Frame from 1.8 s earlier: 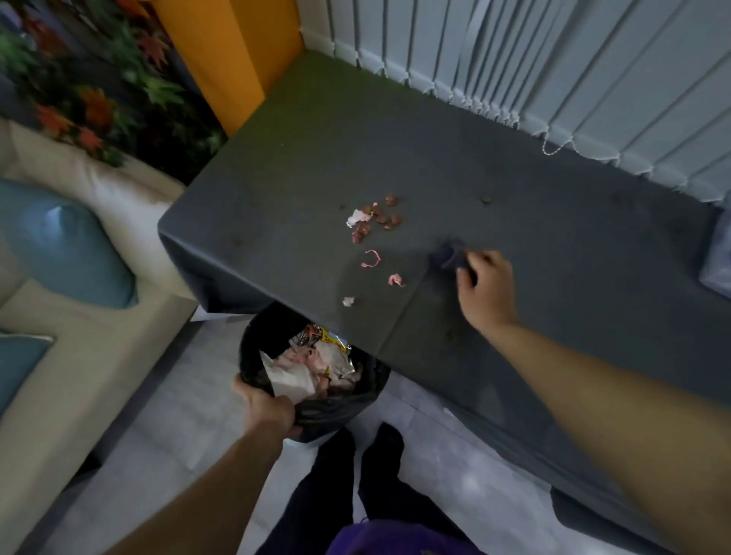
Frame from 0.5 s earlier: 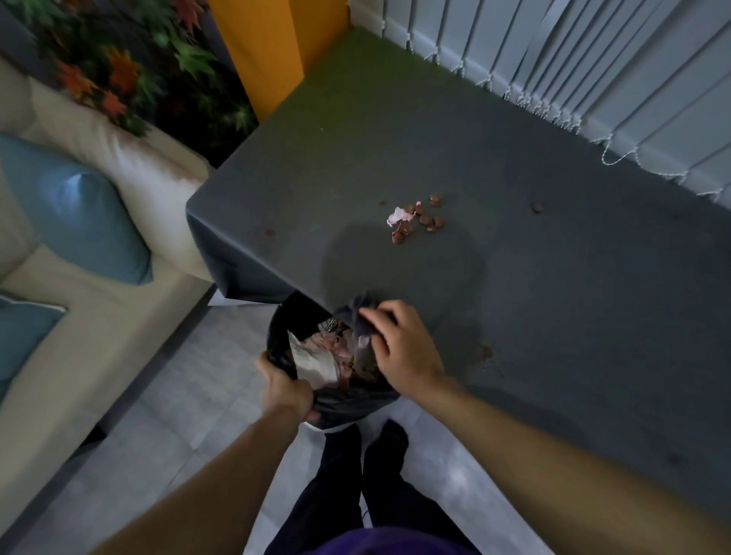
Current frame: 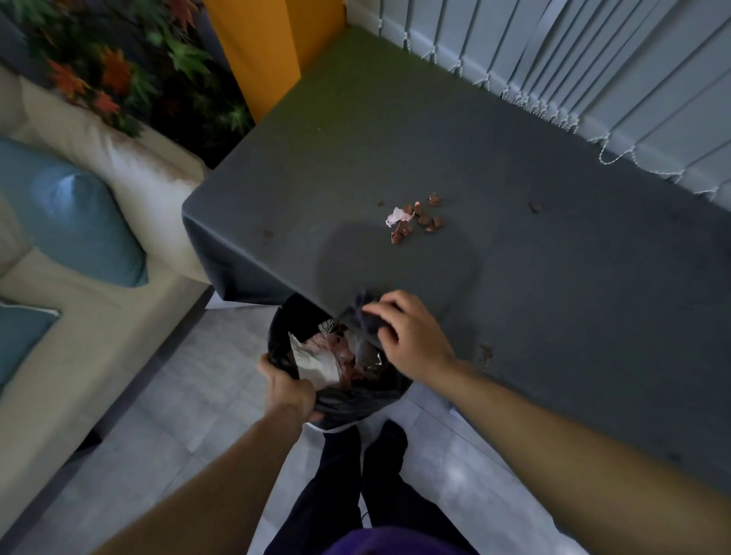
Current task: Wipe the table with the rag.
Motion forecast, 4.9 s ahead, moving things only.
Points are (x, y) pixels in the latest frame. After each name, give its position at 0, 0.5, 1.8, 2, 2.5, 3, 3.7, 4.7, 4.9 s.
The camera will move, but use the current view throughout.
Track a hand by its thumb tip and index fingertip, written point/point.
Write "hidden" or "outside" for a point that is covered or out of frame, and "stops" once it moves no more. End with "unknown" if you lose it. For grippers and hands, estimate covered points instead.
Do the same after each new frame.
dark blue rag: (365, 315) (433, 193) (344, 287) (329, 306) (345, 286) (330, 363) (318, 359) (471, 227) (459, 206)
trash bin with black liner: (336, 362) (318, 344) (322, 352) (317, 352) (323, 353) (310, 358) (308, 360) (317, 346) (317, 344)
pile of brown and pink scraps: (410, 220) (410, 221) (348, 326) hidden hidden hidden hidden hidden hidden
left hand: (298, 391)/(281, 356) (275, 373)/(264, 337) (287, 379)/(269, 349) (286, 379)/(268, 347) (289, 380)/(272, 354) (290, 383)/(266, 355) (287, 385)/(263, 355) (283, 366)/(265, 336) (279, 366)/(264, 332)
right hand: (384, 325)/(369, 307) (452, 209)/(444, 187) (364, 303)/(350, 283) (349, 323)/(334, 304) (368, 300)/(351, 283) (349, 361)/(336, 344) (326, 357)/(333, 349) (483, 217)/(491, 214) (472, 193)/(480, 185)

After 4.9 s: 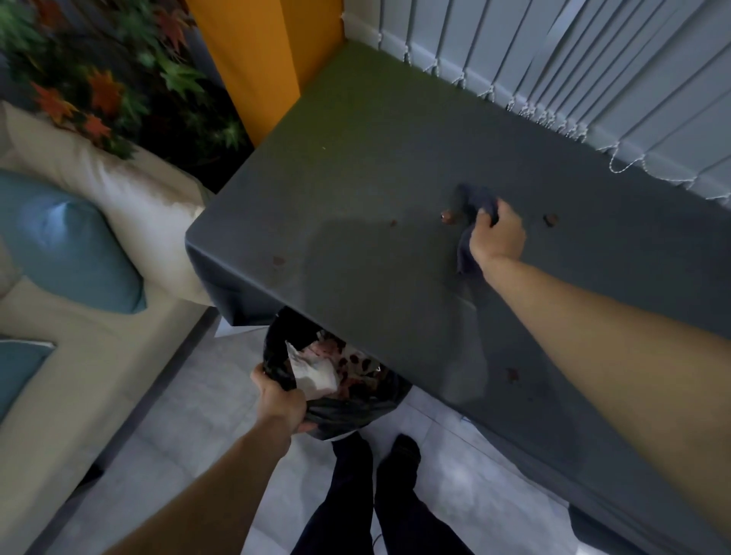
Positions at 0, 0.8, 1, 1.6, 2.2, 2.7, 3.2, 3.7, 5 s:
dark blue rag: (474, 223) (341, 297) (331, 343) (352, 380) (460, 292) (584, 234) (509, 218) (430, 262) (340, 225)
trash bin with black liner: (333, 373) (337, 373) (328, 380) (331, 391) (353, 386) (352, 380) (353, 379) (355, 384) (308, 362)
small brown scrap: (551, 220) (551, 220) (551, 220) (551, 220) (551, 220) (551, 220) (498, 235) (428, 292) hidden
left hand: (296, 400)/(277, 364) (309, 395)/(287, 366) (312, 397)/(283, 369) (305, 419)/(285, 388) (328, 410)/(307, 381) (327, 399)/(312, 365) (325, 398)/(311, 360) (323, 407)/(311, 370) (274, 402)/(250, 367)
right hand: (487, 210)/(494, 200) (355, 310)/(345, 292) (351, 357)/(337, 336) (365, 377)/(357, 362) (478, 299)/(474, 279) (598, 247)/(609, 235) (518, 220)/(509, 204) (442, 280)/(432, 256) (350, 238)/(336, 226)

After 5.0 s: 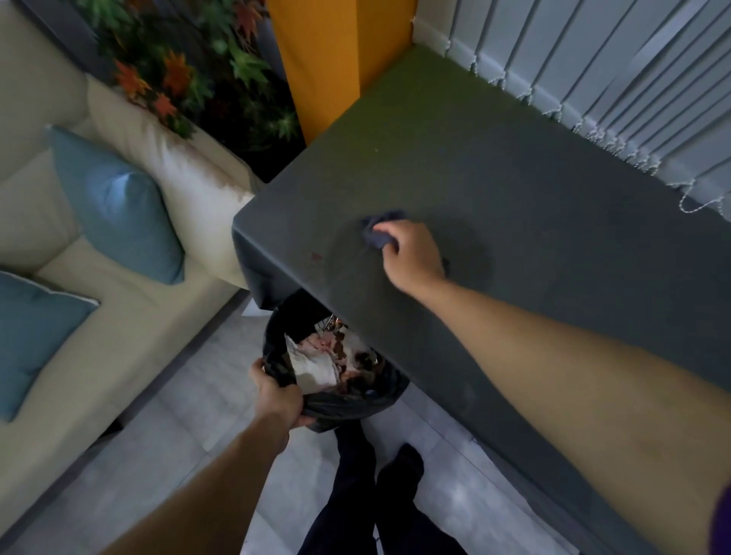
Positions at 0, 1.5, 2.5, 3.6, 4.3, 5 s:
dark blue rag: (384, 230) (414, 355) (483, 284) stops
trash bin with black liner: (331, 360) (387, 422) (326, 450) (9, 460) outside (134, 359)
left hand: (294, 395)/(276, 356) (344, 455)/(330, 418) (269, 494)/(248, 449) outside outside (90, 422)/(58, 393)
right hand: (392, 244)/(378, 230) (426, 378)/(410, 369) (356, 381)/(349, 360) (157, 410)/(117, 342) (111, 353)/(73, 301) (204, 336)/(182, 303)

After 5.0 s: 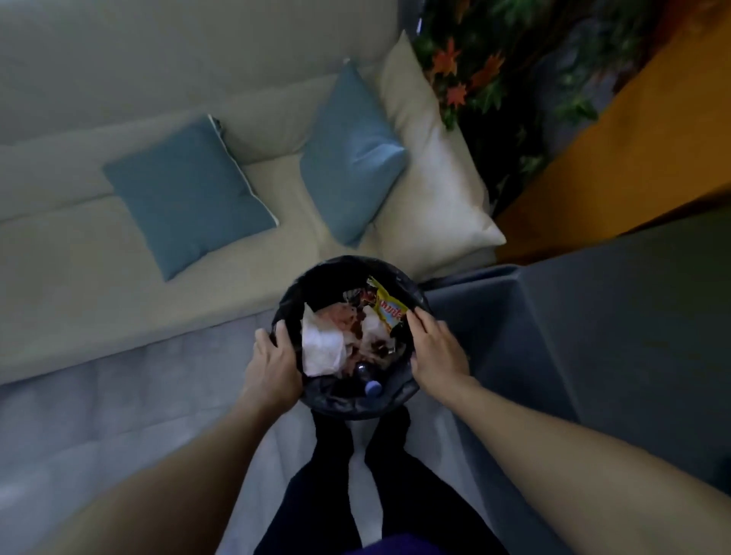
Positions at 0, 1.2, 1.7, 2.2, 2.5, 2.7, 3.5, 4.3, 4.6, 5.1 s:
dark blue rag: outside outside outside outside outside outside (697, 482) (708, 323) outside outside
trash bin with black liner: (352, 338) (362, 340) (369, 352) stops
left hand: (291, 370)/(276, 324) (331, 365)/(324, 337) (343, 313)/(341, 288) (410, 234)/(408, 198) (523, 223)/(528, 175) (626, 265)/(641, 213) outside (673, 264)/(674, 237) (672, 265)/(673, 238) (665, 267)/(671, 238)
right hand: (415, 353)/(411, 308) (397, 361)/(395, 331) (384, 316)/(398, 295) (456, 251)/(476, 226) (575, 265)/(599, 241) (675, 307)/(703, 286) outside outside outside outside

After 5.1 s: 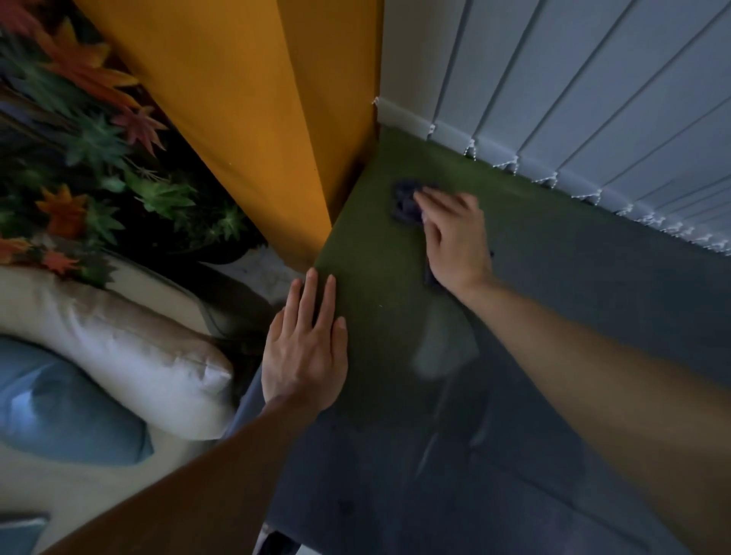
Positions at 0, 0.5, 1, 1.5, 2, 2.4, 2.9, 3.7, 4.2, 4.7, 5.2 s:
dark blue rag: (411, 203) (396, 256) (305, 392) (308, 432) (315, 467) (361, 481) (449, 455) (540, 338) (535, 265) (524, 254) (520, 292)
left hand: (338, 319)/(324, 279) (321, 325)/(303, 287) (261, 388)/(247, 353) (255, 392)/(245, 360) (272, 390)/(260, 351) (292, 398)/(283, 354) (332, 392)/(331, 344) (436, 341)/(426, 291) stops
right hand: (428, 215)/(419, 195) (406, 268)/(395, 246) (321, 395)/(300, 378) (337, 411)/(314, 397) (348, 445)/(326, 425) (395, 459)/(373, 439) (461, 451)/(450, 422) (547, 344)/(541, 316) (539, 269)/(529, 246) (518, 262)/(503, 242) (521, 302)/(500, 284)

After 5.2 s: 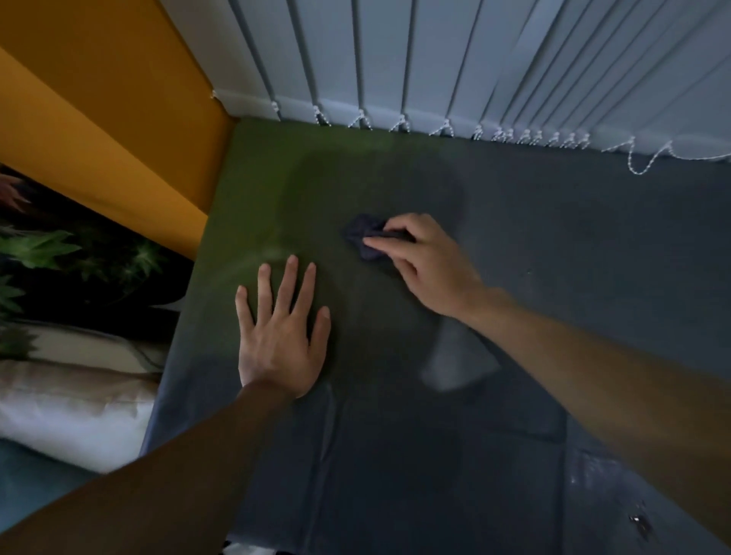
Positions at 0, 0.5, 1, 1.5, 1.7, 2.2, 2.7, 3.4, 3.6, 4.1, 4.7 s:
dark blue rag: (370, 237) (440, 223) (534, 183) (529, 173) (486, 199) (516, 189) (525, 189) (476, 323) (511, 311) (488, 418) (683, 496)
left hand: (322, 308)/(308, 266) (333, 299)/(317, 268) (423, 251)/(410, 210) (430, 252)/(411, 209) (432, 251)/(412, 210) (429, 251)/(412, 209) (419, 249)/(410, 209) (430, 256)/(430, 226) (448, 283)/(441, 243) (467, 307)/(469, 267) (623, 389)/(629, 339)
right hand: (392, 247)/(369, 236) (467, 233)/(450, 214) (558, 205)/(546, 177) (542, 193)/(533, 165) (512, 210)/(493, 193) (543, 197)/(523, 177) (548, 204)/(535, 181) (497, 339)/(477, 319) (523, 340)/(513, 311) (500, 448)/(486, 414) (702, 538)/(697, 487)

